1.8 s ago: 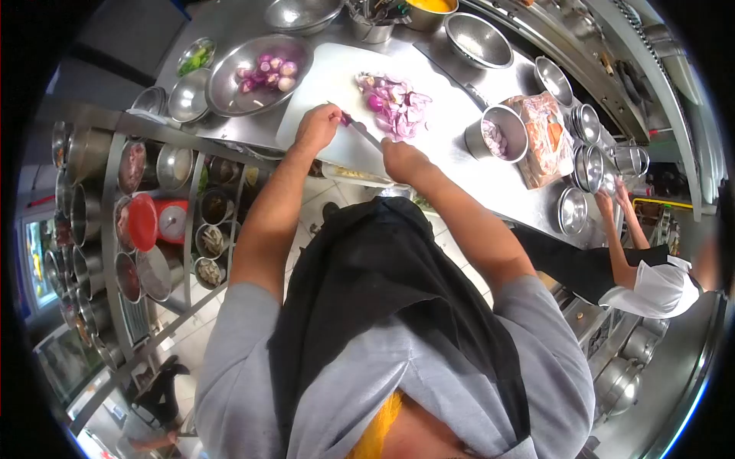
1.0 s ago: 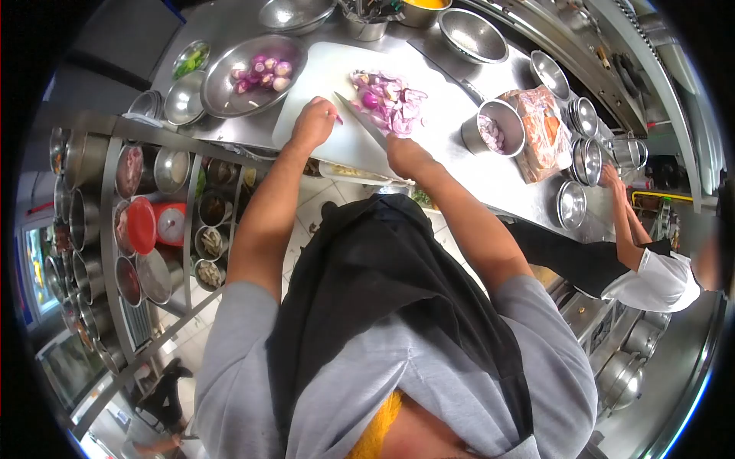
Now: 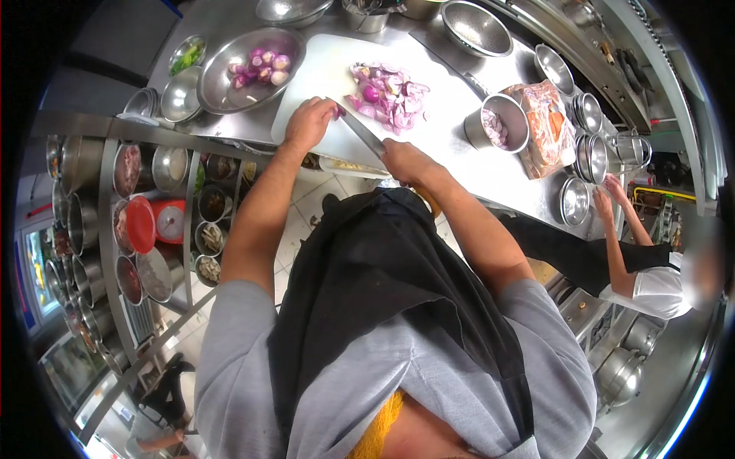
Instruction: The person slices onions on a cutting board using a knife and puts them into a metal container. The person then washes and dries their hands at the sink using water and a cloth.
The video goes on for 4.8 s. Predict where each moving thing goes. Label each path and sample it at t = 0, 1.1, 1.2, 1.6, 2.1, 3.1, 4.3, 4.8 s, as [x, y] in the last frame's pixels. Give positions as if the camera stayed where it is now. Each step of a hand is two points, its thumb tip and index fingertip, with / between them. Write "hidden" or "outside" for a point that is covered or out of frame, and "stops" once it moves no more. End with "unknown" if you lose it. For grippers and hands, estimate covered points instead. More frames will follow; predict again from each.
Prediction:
chef's knife with yellow handle: [371, 140] [376, 144] [372, 144] [372, 145] [379, 143] [376, 131] [381, 122] [373, 135]
red onion half: [371, 93] [371, 93] [371, 93] [371, 93] [373, 83] [340, 111] [331, 111] [334, 112]
left hand: [330, 112]/[333, 105] [328, 109]/[330, 106] [330, 109]/[333, 105] [356, 78]/[357, 73] [380, 88]/[371, 77] [335, 105]/[335, 103] [331, 107]/[326, 101] [326, 111]/[329, 106]
right hand: [388, 152]/[389, 152] [399, 158]/[398, 155] [392, 156]/[391, 154] [392, 157]/[390, 154] [398, 155]/[397, 153] [395, 142]/[394, 140] [403, 137]/[400, 132] [395, 147]/[393, 144]

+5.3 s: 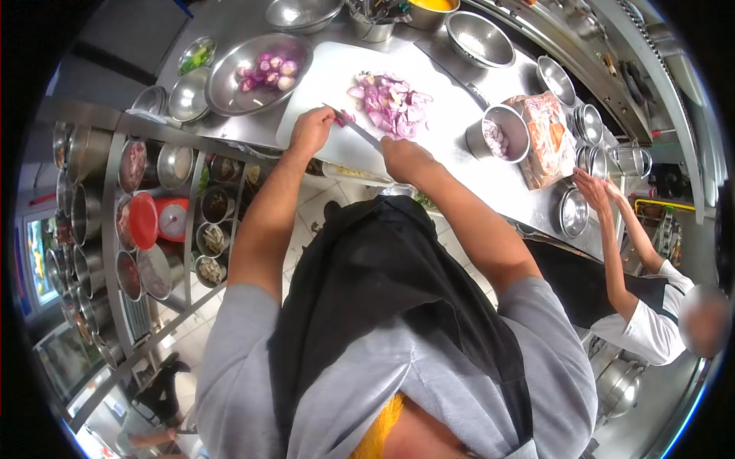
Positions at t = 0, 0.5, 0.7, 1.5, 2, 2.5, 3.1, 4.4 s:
chef's knife with yellow handle: [372, 140] [370, 144] [400, 132] [457, 168] [426, 171] [417, 163] [443, 158] [560, 214]
pile of sliced red onion: [392, 104] [392, 104] [392, 104] [392, 104] [401, 97] [400, 98] [417, 100] [403, 103]
left hand: [331, 116]/[332, 112] [332, 117]/[333, 114] [344, 113]/[345, 108] [367, 104]/[350, 87] [425, 117]/[402, 89] [392, 106]/[386, 97] [415, 90]/[411, 80] [516, 113]/[515, 106]
right hand: [392, 151]/[390, 149] [391, 157]/[388, 152] [416, 149]/[415, 143] [464, 189]/[472, 185] [438, 170]/[433, 175] [422, 165]/[421, 173] [451, 161]/[449, 169] [571, 223]/[565, 226]

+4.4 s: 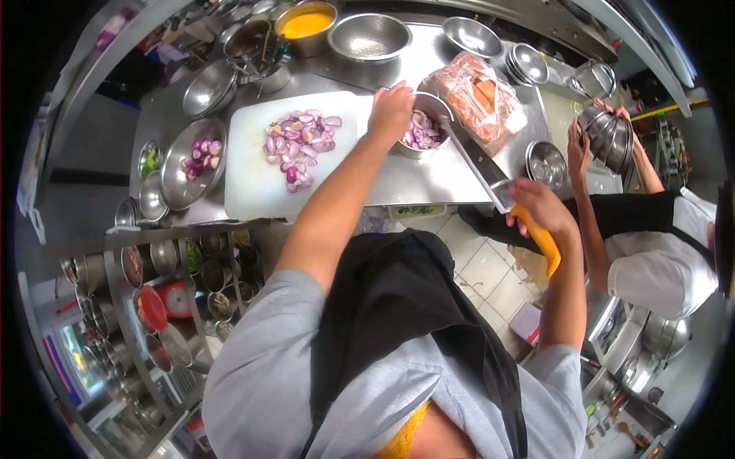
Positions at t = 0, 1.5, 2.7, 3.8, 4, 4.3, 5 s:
chef's knife with yellow handle: [496, 184] [324, 176] [482, 183] [332, 146] [340, 164] [349, 186] [322, 199]
pile of sliced red onion: [299, 145] [289, 141] [303, 155] [286, 165] [289, 168] [296, 166] [286, 163]
left hand: [413, 96]/[413, 89] [298, 123]/[291, 116] [446, 122]/[447, 111] [272, 152]/[269, 144] [273, 158]/[263, 148] [309, 159]/[294, 145] [291, 157]/[287, 153]
right hand: [512, 189]/[509, 195] [329, 176]/[331, 179] [496, 181]/[489, 184] [349, 156]/[348, 146] [355, 175]/[353, 164] [359, 191]/[359, 196] [330, 199]/[331, 203]

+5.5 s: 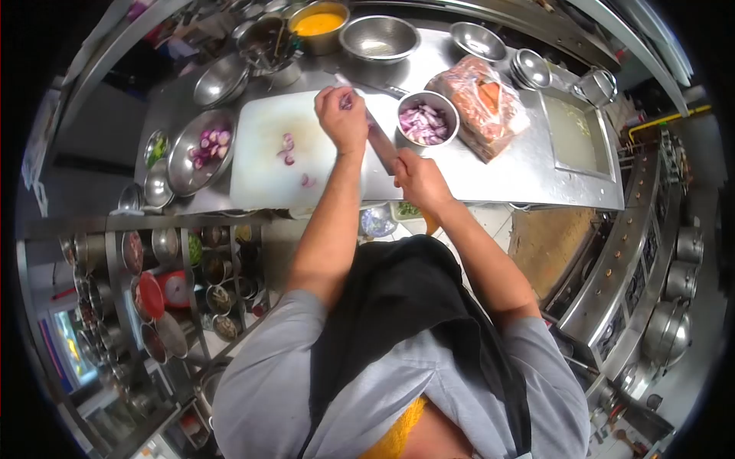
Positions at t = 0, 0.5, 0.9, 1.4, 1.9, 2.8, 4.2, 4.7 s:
chef's knife with yellow handle: [385, 150] [473, 166] [488, 173] [472, 167] [474, 178] [383, 176] [460, 174] [476, 172]
pile of sliced red onion: [347, 103] [437, 127] [444, 130] [424, 122] stops
left hand: [354, 93]/[350, 89] [428, 95]/[427, 94] [451, 96]/[437, 78] [450, 150]/[454, 130] [386, 122]/[387, 111] [301, 159]/[299, 152] [421, 98]/[422, 86] [361, 88]/[365, 83]
right hand: [396, 159]/[398, 164] [485, 165]/[480, 176] [500, 172]/[497, 182] [484, 165]/[479, 174] [493, 186]/[489, 195] [399, 181]/[399, 189] [469, 179]/[466, 187] [486, 184]/[482, 195]

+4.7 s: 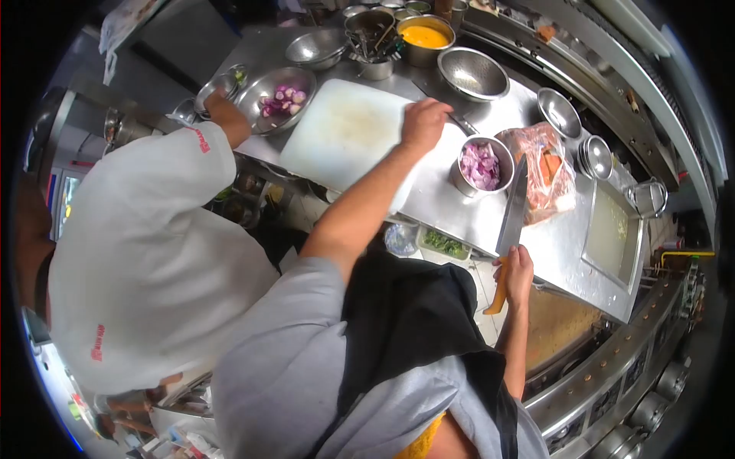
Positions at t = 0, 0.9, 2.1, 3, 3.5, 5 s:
chef's knife with yellow handle: [510, 229] [421, 174] [405, 166] [391, 164] [406, 166] [396, 161]
peeled red onion: hidden [280, 90] [359, 142] [362, 141] [369, 135] [373, 137]
left hand: [441, 111]/[446, 108] [300, 89]/[293, 85] [357, 141]/[356, 136] [357, 142]/[357, 138] [368, 132]/[369, 129] [370, 133]/[372, 130]
right hand: [514, 244]/[506, 253] [431, 195]/[437, 186] [424, 180]/[425, 174] [402, 169]/[406, 167] [419, 177]/[423, 175] [413, 175]/[412, 170]

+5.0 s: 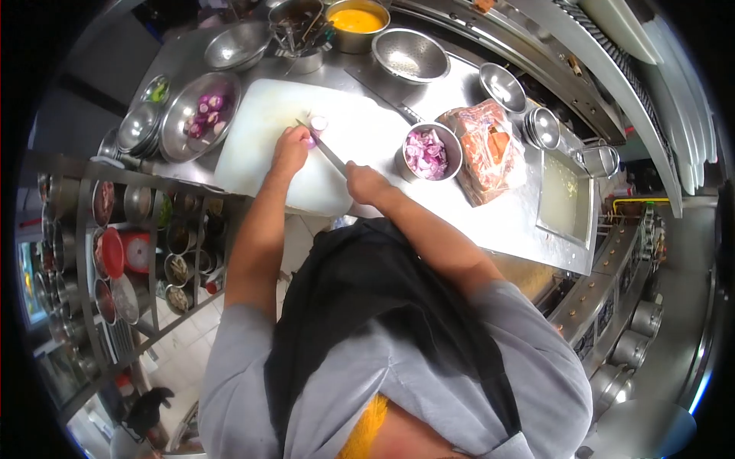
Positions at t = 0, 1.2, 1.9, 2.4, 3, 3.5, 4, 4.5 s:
chef's knife with yellow handle: [338, 163] [338, 167] [325, 165] [321, 165] [326, 164] [329, 163] [326, 176] [339, 161]
peeled red onion: [309, 140] [297, 148] [295, 147] [295, 146] [293, 148] [295, 145] hidden hidden
red onion half: [319, 122] [319, 122] [319, 122] [319, 122] [319, 122] [319, 122] [325, 111] [293, 150]
left hand: [306, 136]/[307, 133] [296, 139]/[289, 137] [289, 145]/[290, 141] [288, 144]/[290, 140] [288, 145]/[289, 141] [290, 140]/[290, 136] [331, 115]/[331, 108] [290, 143]/[287, 140]
right hand: [357, 175]/[355, 169] [357, 180]/[354, 175] [343, 175]/[345, 173] [340, 178]/[341, 174] [347, 174]/[346, 169] [345, 173]/[345, 170] [346, 183]/[344, 180] [356, 171]/[357, 167]

